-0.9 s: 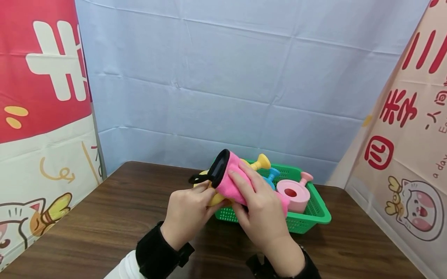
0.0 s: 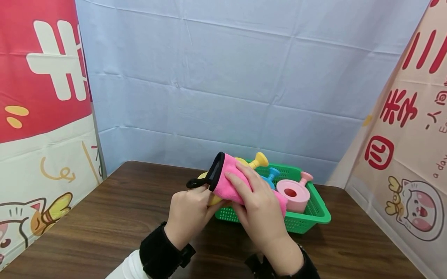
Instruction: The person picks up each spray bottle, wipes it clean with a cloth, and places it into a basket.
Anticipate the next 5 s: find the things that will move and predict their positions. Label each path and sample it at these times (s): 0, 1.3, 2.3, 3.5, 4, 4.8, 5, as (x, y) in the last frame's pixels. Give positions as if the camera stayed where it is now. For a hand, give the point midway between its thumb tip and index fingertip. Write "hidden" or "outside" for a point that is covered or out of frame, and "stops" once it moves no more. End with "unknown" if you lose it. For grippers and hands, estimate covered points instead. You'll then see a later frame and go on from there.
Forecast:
yellow watering can: (223, 188) (221, 190) (211, 148) (221, 186) (226, 185) (226, 188) (230, 173)
pink cloth with black trim: (236, 181) (239, 171) (226, 177) (247, 170) (249, 167) (237, 169) (229, 178)
left hand: (227, 200) (222, 191) (201, 168) (202, 179) (208, 184) (224, 184) (226, 182)
right hand: (231, 187) (240, 177) (221, 186) (252, 177) (256, 174) (240, 175) (226, 184)

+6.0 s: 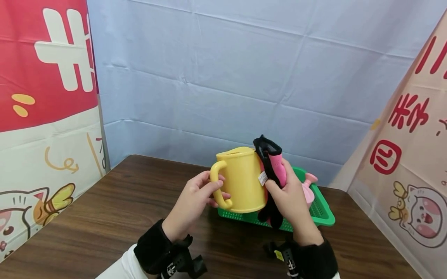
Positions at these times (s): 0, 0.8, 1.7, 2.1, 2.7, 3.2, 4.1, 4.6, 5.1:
yellow watering can: (242, 181) (235, 180) (236, 166) (229, 159) (238, 201) (236, 185) (229, 181) (221, 180) (217, 190)
pink cloth with black trim: (272, 172) (262, 171) (236, 188) (237, 191) (247, 179) (242, 185) (301, 169) (293, 176) (272, 177)
left hand: (228, 180) (224, 176) (220, 178) (217, 169) (228, 186) (220, 179) (206, 171) stops
right hand: (272, 168) (264, 169) (230, 196) (230, 197) (251, 180) (244, 187) (305, 161) (297, 169) (277, 173)

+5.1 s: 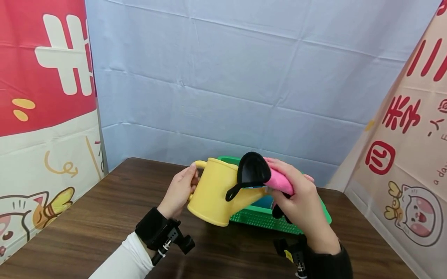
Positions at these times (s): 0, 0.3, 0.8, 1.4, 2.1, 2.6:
yellow watering can: (215, 191) (212, 188) (213, 200) (210, 197) (213, 180) (230, 175)
left hand: (202, 172) (198, 171) (205, 176) (206, 173) (195, 171) (212, 173)
right hand: (273, 174) (271, 177) (275, 181) (271, 182) (272, 180) (283, 178)

